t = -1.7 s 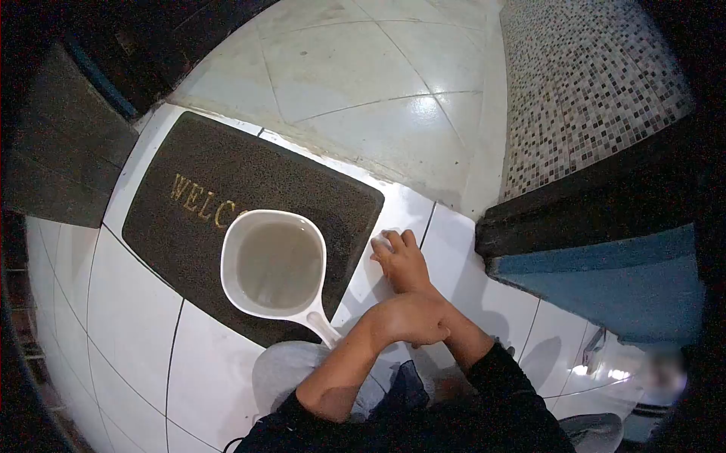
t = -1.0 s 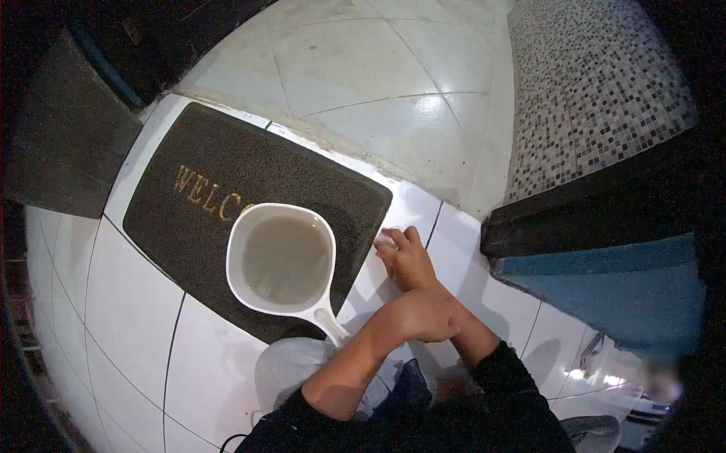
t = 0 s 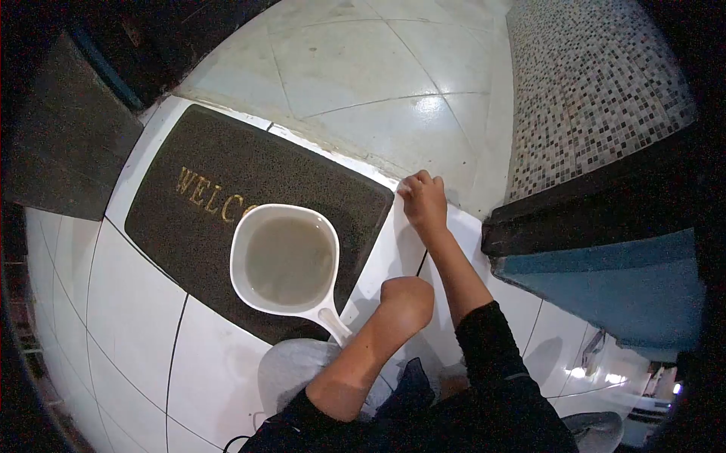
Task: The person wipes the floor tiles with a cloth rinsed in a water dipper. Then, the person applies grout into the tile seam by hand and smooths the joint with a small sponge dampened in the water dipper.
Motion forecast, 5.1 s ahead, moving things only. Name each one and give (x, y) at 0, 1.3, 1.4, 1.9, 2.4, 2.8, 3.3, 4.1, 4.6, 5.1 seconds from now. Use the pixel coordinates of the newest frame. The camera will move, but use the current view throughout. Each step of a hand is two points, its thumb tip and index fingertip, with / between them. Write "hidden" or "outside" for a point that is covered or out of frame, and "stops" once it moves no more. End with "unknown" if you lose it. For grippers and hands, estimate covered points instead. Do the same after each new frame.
small white sponge: (405, 187) hidden hidden (438, 203) (445, 197) (451, 193) (451, 203) (450, 203) (447, 207) (451, 198)
right hand: (404, 191)/(405, 185) (422, 235)/(426, 223) (434, 207)/(438, 196) (435, 209)/(441, 201) (437, 219)/(437, 211) (447, 197)/(449, 190) (449, 216)/(447, 206) (447, 214)/(444, 205) (446, 223)/(441, 212) (449, 210)/(445, 200)

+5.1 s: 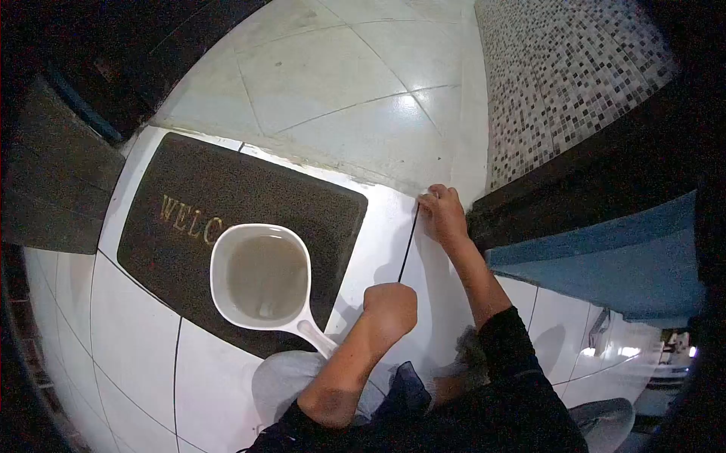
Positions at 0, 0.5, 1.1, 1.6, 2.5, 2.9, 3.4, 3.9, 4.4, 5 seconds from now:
small white sponge: (427, 196) (424, 206) (425, 202) (426, 198) hidden hidden hidden hidden hidden (384, 209)
right hand: (426, 208)/(421, 199) (424, 217)/(420, 207) (424, 219)/(420, 210) (424, 213)/(421, 205) (409, 239)/(403, 231) (411, 235)/(409, 227) (407, 243)/(409, 238) (392, 243)/(391, 232) (384, 249)/(380, 236) (375, 223)/(376, 215)

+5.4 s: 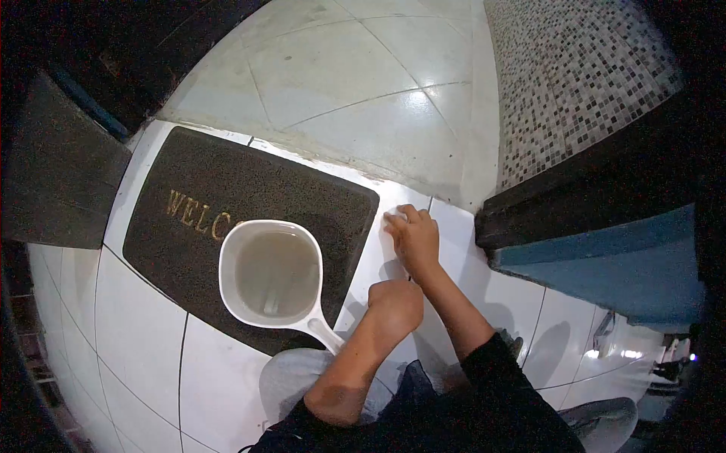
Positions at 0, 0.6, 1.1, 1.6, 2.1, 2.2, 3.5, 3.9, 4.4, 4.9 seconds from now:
small white sponge: (396, 215) (390, 187) (391, 192) (392, 197) (394, 202) (389, 187) hidden hidden hidden (432, 198)
right hand: (389, 224)/(388, 214) (383, 198)/(384, 189) (380, 194)/(380, 186) (383, 192)/(381, 182) (388, 214)/(388, 204) (387, 196)/(387, 188) (427, 257)/(428, 246) (434, 236)/(434, 226) (447, 215)/(449, 205) (432, 202)/(432, 194)

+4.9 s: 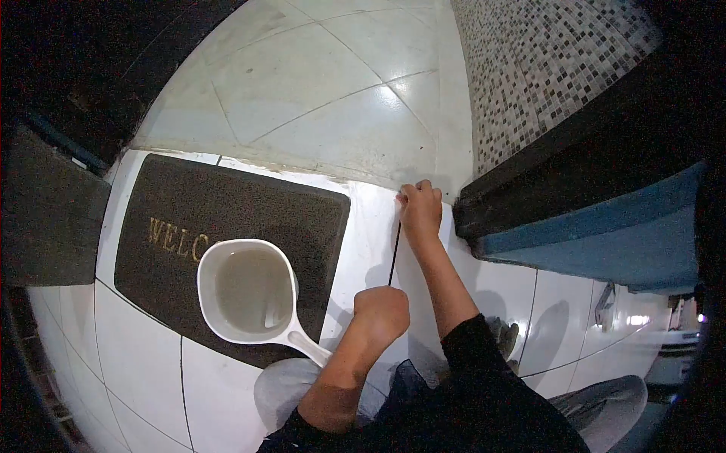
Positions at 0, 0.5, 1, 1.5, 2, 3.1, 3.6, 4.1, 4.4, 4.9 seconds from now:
small white sponge: (405, 194) (411, 195) hidden hidden hidden (419, 200) (416, 208) (413, 215) (406, 236) (409, 222)
right hand: (405, 198)/(404, 189) (414, 199)/(415, 196) (422, 207)/(427, 201) (422, 205)/(422, 198) (408, 207)/(413, 204) (416, 206)/(420, 200) (419, 247)/(424, 236) (410, 230)/(407, 218) (402, 249)/(402, 241) (402, 236)/(403, 228)

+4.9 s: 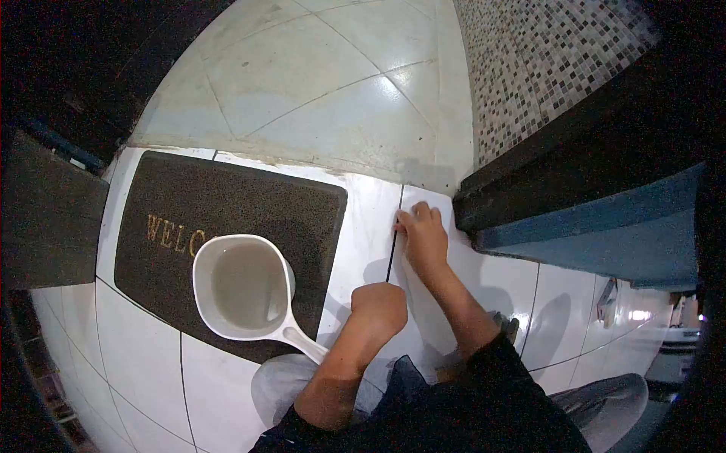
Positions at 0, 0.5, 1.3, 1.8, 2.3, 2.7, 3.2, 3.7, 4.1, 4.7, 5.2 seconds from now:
white plastic water dipper: (244, 288) (244, 288) (244, 288) (244, 288) (244, 288) (245, 293) (292, 296) (455, 297) (462, 295) stops
dark WELCOME doormat: (225, 229) (225, 229) (225, 229) (225, 229) (225, 229) (225, 229) (225, 229) (225, 229) (225, 229) (225, 229) (211, 237)
small white sponge: (407, 214) hidden hidden hidden (460, 300) (476, 301) (517, 294) (537, 301) (525, 287) stops
left hand: (398, 307)/(387, 311) (398, 306)/(387, 312) (398, 306)/(387, 310) (406, 294)/(396, 292) (312, 355)/(301, 352) (290, 315)/(312, 319) (334, 336)/(346, 346) (468, 353)/(454, 340) (405, 333)/(391, 325) (190, 318)/(195, 315) (218, 312)/(182, 301)
right hand: (400, 229)/(402, 220) (423, 238)/(429, 227) (425, 250)/(426, 240) (409, 255)/(407, 251) (473, 298)/(463, 278) (499, 291)/(477, 279) (540, 286)/(521, 270) (561, 294)/(542, 276) (546, 279)/(529, 262) stops

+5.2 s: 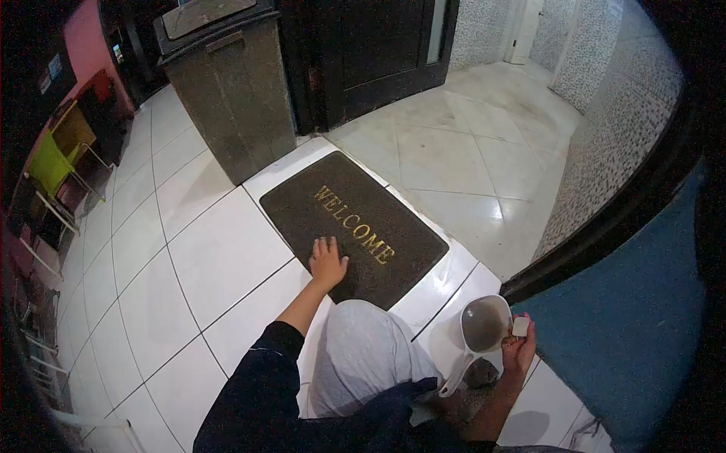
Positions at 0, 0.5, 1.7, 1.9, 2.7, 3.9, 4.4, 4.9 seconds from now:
dark WELCOME doormat: (353, 226) (354, 226) (253, 268) (242, 277) stops
small white sponge: (521, 326) (518, 327) (521, 328) (528, 332) (518, 247) hidden hidden (478, 319)
left hand: (344, 257)/(327, 237) (370, 294)/(368, 247) (254, 338)/(239, 297) (238, 349)/(225, 308) (264, 392)/(250, 372) (360, 305)/(359, 290) (464, 350)/(469, 365) (457, 339)/(442, 347)
right hand: (535, 322)/(527, 314) (532, 323)/(524, 315) (534, 324)/(527, 315) (542, 329)/(536, 321) (537, 242)/(518, 221) (503, 306)/(503, 303) (474, 328)/(476, 320) (475, 326)/(475, 313)

